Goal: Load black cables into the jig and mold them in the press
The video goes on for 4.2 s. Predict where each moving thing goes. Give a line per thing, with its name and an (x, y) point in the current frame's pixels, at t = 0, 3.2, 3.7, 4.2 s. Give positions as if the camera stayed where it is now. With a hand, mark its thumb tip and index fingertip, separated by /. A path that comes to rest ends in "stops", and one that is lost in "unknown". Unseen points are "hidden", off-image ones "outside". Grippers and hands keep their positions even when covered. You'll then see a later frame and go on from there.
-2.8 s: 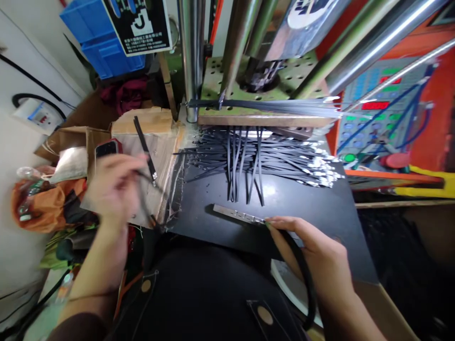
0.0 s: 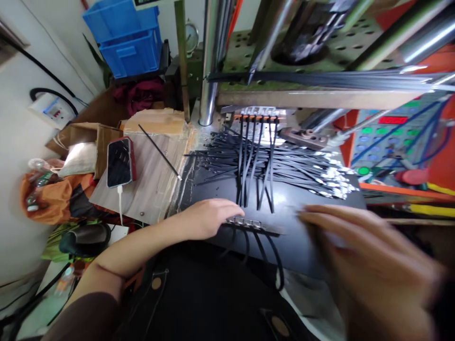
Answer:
slotted metal jig bar: (259, 118) hidden (261, 124) (286, 203)
set of black molded cables: (255, 163) (255, 163) (256, 173) (338, 223)
black cable with metal plug: (277, 258) (285, 245) stops
black cable with metal plug: (231, 242) (242, 234) stops
pair of black cables: (255, 248) (261, 240) stops

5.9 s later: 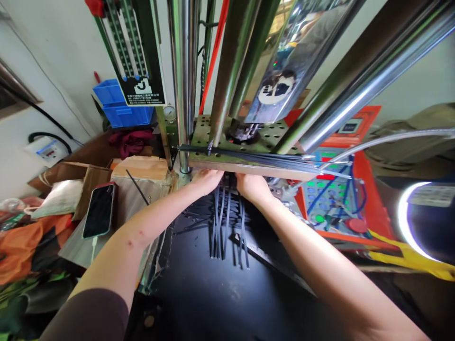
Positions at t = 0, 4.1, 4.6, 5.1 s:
left hand: (220, 175)/(226, 173) outside outside outside/(1, 277)

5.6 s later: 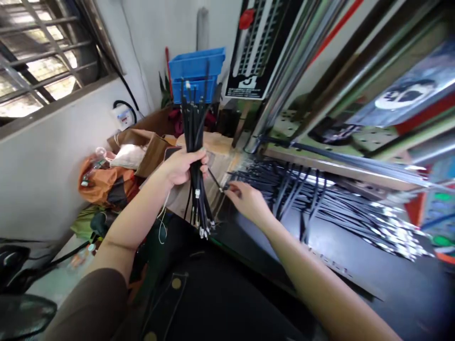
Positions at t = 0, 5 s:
bundle of black cables: (196, 166) (218, 190)
left hand: (210, 151)/(206, 149) (237, 183)/(240, 183)
right hand: (227, 193)/(225, 186) (292, 141)/(293, 132)

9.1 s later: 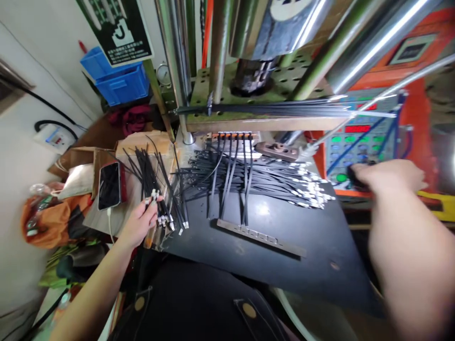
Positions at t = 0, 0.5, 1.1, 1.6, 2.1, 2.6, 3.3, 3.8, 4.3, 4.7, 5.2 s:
small bunch of black cables with white plugs: (153, 199) (161, 185) (164, 193) (154, 203) (146, 215) (140, 211) (143, 215) (144, 219) (142, 219) (141, 218) (137, 207)
green-handled cutting pliers: hidden hidden (198, 210) (174, 204) (167, 222) (178, 217) (167, 233) (168, 235) (168, 235) (168, 235) (173, 225)
left hand: (164, 203)/(164, 200) (166, 189)/(169, 183) (167, 198)/(173, 198) (155, 203)/(160, 205) (152, 227)/(168, 218) (152, 212)/(153, 206) (152, 216)/(151, 218) (152, 219)/(151, 222) (151, 220)/(148, 224) (150, 220)/(147, 223) (150, 210)/(145, 213)

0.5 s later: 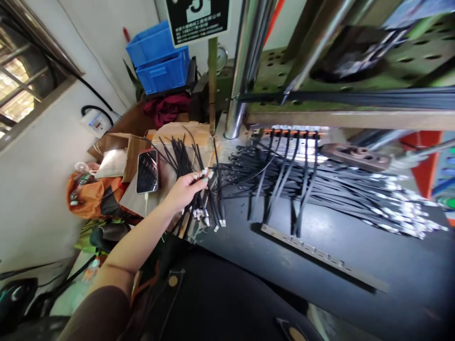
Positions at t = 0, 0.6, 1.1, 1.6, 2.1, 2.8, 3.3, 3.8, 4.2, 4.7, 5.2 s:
small bunch of black cables with white plugs: (202, 176) (208, 186) (199, 194) (192, 205) (182, 200) (185, 205) (186, 209) (184, 208) (183, 208) (180, 196) (196, 193)
green-handled cutting pliers: hidden (250, 210) (223, 199) (216, 217) (225, 213) (208, 228) (209, 229) (209, 229) (209, 229) (222, 221) hidden
left hand: (210, 181)/(211, 176) (213, 191)/(218, 192) (203, 195)/(205, 197) (204, 219)/(214, 212) (198, 203)/(196, 197) (195, 208)/(193, 209) (194, 210)/(193, 213) (193, 211)/(190, 215) (193, 210)/(189, 213) (194, 201)/(187, 203) (215, 200)/(208, 202)

